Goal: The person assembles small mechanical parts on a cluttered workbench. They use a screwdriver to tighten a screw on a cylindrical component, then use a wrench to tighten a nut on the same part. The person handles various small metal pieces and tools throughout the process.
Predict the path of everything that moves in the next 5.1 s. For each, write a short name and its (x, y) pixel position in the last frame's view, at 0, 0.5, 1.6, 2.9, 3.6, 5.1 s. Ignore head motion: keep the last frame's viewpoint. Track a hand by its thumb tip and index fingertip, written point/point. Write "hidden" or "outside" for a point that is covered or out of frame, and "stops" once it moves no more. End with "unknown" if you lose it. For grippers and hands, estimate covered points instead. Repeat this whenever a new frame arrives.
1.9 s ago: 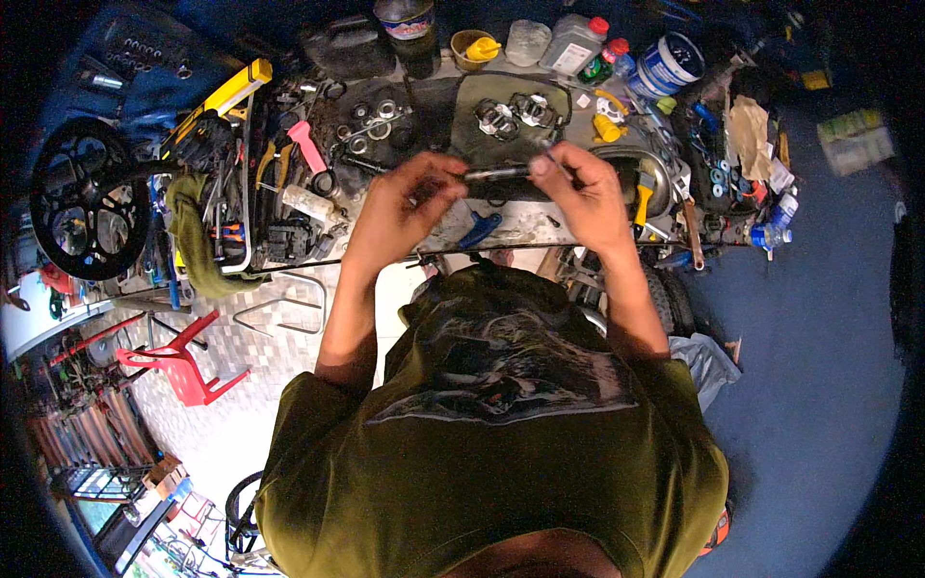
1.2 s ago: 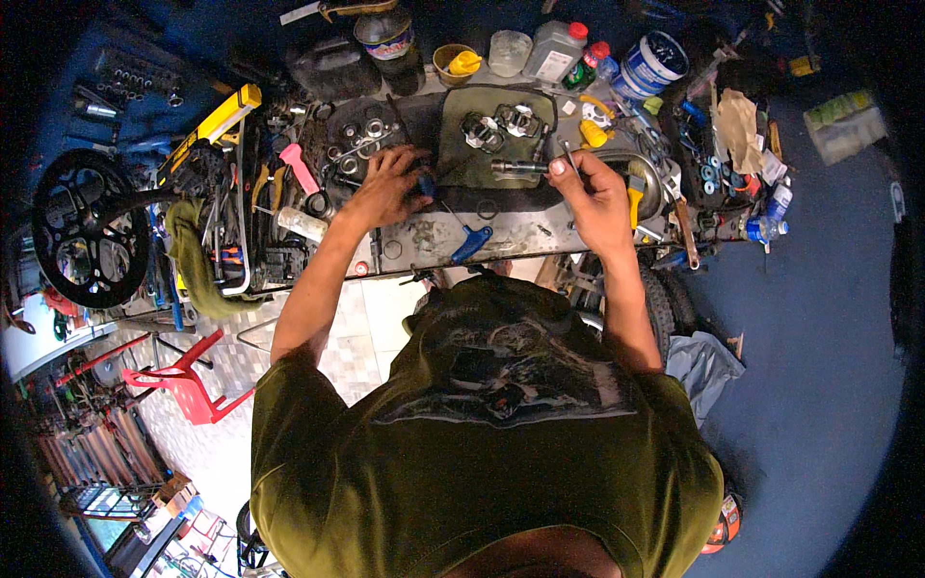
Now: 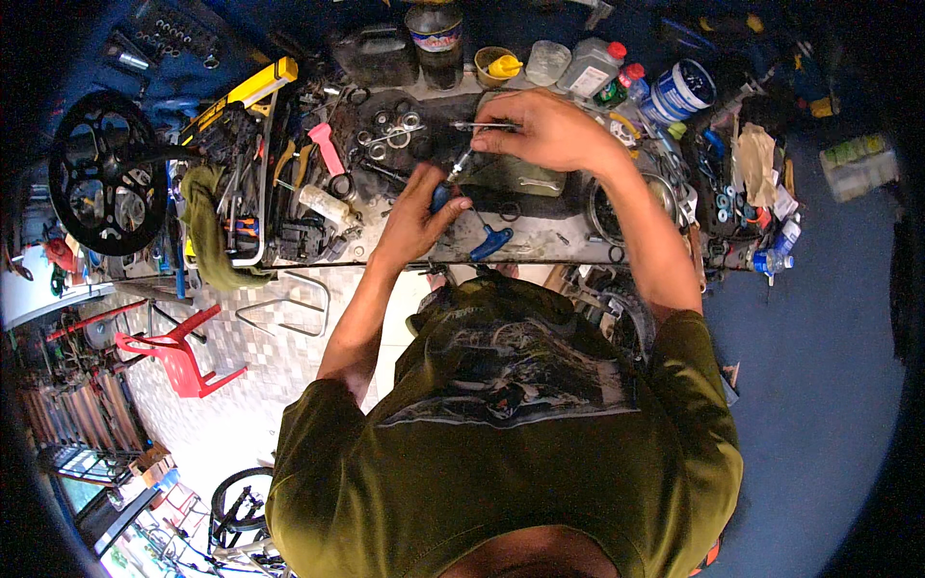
metal pedal spindle: (462, 160) (433, 154) (452, 184) (493, 204) (504, 213) (483, 216)
blue-handled hex key: (441, 197) (420, 165) hidden hidden (470, 204) (470, 201)
small silver wrench: (484, 126) (461, 122) (476, 175) (522, 204) (534, 209) (526, 195)
left hand: (465, 202)/(448, 184) (442, 162)/(425, 154) (456, 198)/(445, 180) (489, 218)/(474, 202) (499, 227)/(481, 211) (484, 229)/(459, 218)
right hand: (477, 147)/(484, 129) (446, 138)/(457, 120) (490, 189)/(489, 174) (529, 214)/(511, 213) (538, 222)/(523, 220) (501, 211)/(522, 189)

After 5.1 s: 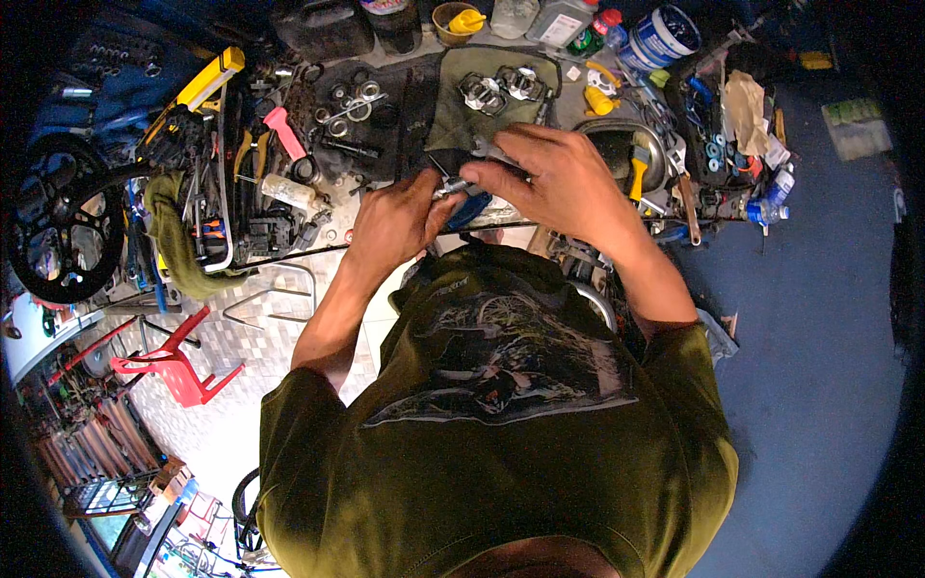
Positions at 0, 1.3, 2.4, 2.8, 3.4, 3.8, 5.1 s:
metal pedal spindle: (455, 185) (452, 184) (447, 174) (451, 181) (444, 178) (445, 163) (454, 174)
blue-handled hex key: (439, 169) (431, 170) (432, 165) (434, 168) (419, 200) hidden (432, 166)
small silver wrench: (500, 158) (493, 171) (487, 159) (492, 163) (532, 132) (496, 146) (517, 141)
left hand: (459, 198)/(430, 189) (439, 206)/(422, 183) (435, 190)/(406, 190) (448, 204)/(432, 188) (444, 213)/(433, 214) (440, 189)/(430, 170) (446, 192)/(419, 185)
right hand: (474, 178)/(496, 151) (495, 185)/(470, 154) (487, 177)/(487, 164) (489, 179)/(484, 154) (512, 152)/(497, 125) (508, 165)/(501, 139) (480, 172)/(485, 147)

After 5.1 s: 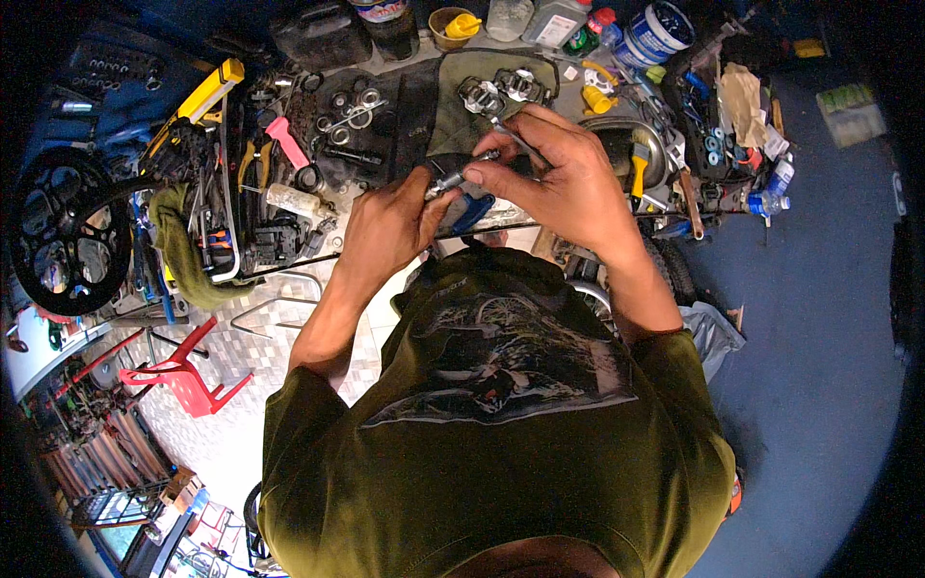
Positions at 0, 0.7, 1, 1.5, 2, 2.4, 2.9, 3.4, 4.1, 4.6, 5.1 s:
metal pedal spindle: (457, 178) (458, 182) (461, 180) (468, 180) (470, 182) (469, 183) (469, 183) (468, 183) (471, 184) (475, 177) (486, 173)
left hand: (450, 195)/(423, 190) (456, 195)/(427, 190) (456, 196)/(425, 191) (457, 199)/(433, 187) (458, 201)/(438, 190) (458, 205)/(435, 188) (456, 203)/(434, 187) (456, 202)/(434, 190) (460, 201)/(442, 191) (461, 198)/(459, 182) (465, 198)/(456, 190)
right hand: (483, 175)/(487, 150) (482, 176)/(499, 144) (490, 185)/(502, 151) (507, 182)/(510, 150) (503, 183)/(509, 153) (505, 185)/(508, 155) (503, 187)/(507, 152) (503, 180)/(510, 152) (505, 183)/(508, 151) (507, 176)/(515, 146) (522, 176)/(524, 147)

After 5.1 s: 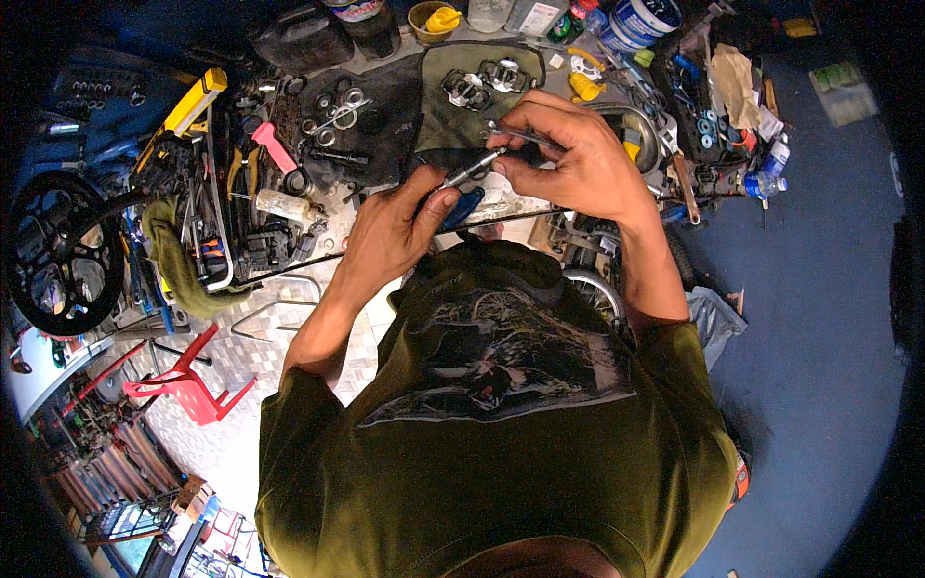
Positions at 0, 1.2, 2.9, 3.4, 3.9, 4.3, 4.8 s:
small silver wrench: (517, 133) (520, 135) (517, 125) (521, 127) (527, 121) (548, 137) (536, 147)
right hand: (506, 168)/(507, 139) (507, 171)/(484, 115) (504, 163)/(493, 107) (509, 163)/(498, 112) (510, 159)/(506, 112) (510, 160)/(506, 139) (510, 158)/(507, 134)

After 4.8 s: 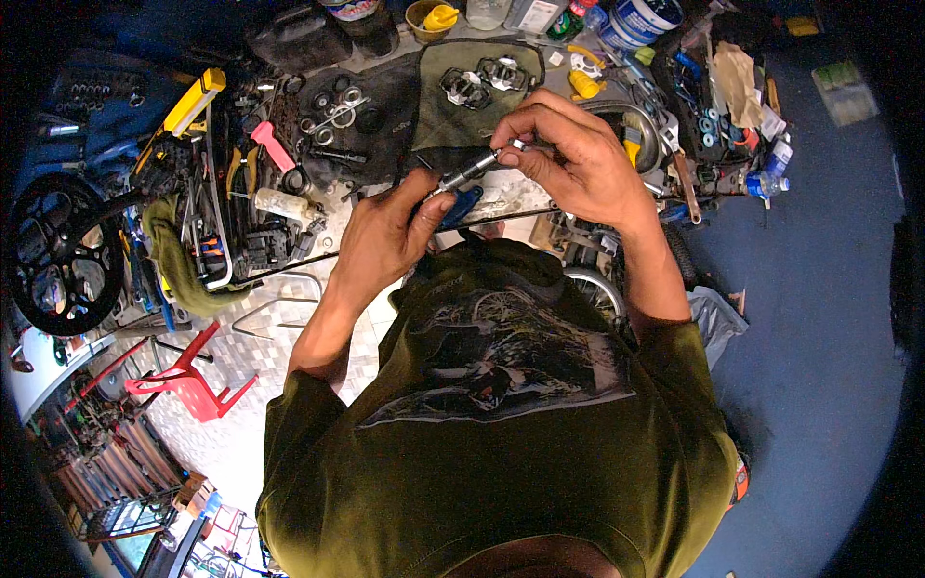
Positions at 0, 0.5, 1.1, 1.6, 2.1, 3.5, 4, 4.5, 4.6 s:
metal pedal spindle: (467, 171) (465, 166) (464, 169) (469, 169) (465, 175) (423, 152) (437, 157) (442, 164) (442, 164)
blue-handled hex key: (425, 165) (432, 147) (426, 163) (429, 162) (430, 167) hidden hidden (419, 138) (419, 137)
small silver wrench: (532, 146) (512, 142) (503, 145) (508, 147) (505, 156) stops
small dark wrench: hidden (528, 98) hidden hidden hidden (529, 95) (493, 117) (478, 140) (478, 140)
left hand: (442, 198)/(432, 195) (442, 194)/(435, 188) (442, 196)/(434, 192) (445, 195)/(434, 204) (441, 198)/(429, 208) (408, 181)/(405, 183) (418, 183)/(409, 194) (422, 190)/(409, 202) (422, 191)/(409, 202)
right hand: (505, 157)/(502, 133) (514, 156)/(503, 138) (504, 154)/(484, 138) (506, 154)/(486, 138) (503, 164)/(486, 145) (509, 137)/(504, 125) (501, 127)/(489, 109) (485, 145)/(466, 128) (484, 146)/(465, 130)

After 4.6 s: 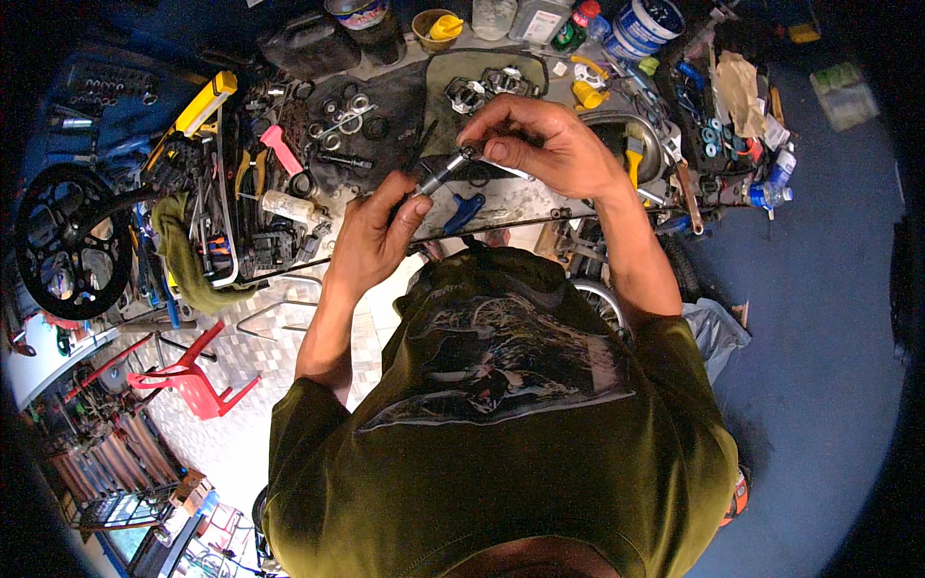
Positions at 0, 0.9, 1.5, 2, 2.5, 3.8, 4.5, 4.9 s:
blue-handled hex key: (421, 144) hidden hidden hidden (425, 172) stops
small dark wrench: (476, 147) (476, 143) (478, 140) (520, 118) (507, 159) (491, 161) (485, 159) (488, 151)
left hand: (422, 196)/(410, 207) (425, 195)/(418, 189) (427, 192)/(416, 183) (420, 193)/(412, 194) (432, 205)/(419, 192) (433, 208)/(422, 194) (431, 207)/(422, 192) (428, 200)/(414, 190)
right hand: (482, 153)/(464, 137) (479, 150)/(466, 133) (481, 149)/(471, 132) (506, 131)/(497, 126) (474, 182)/(473, 154) (493, 173)/(470, 153) (485, 173)/(466, 153) (485, 168)/(472, 144)

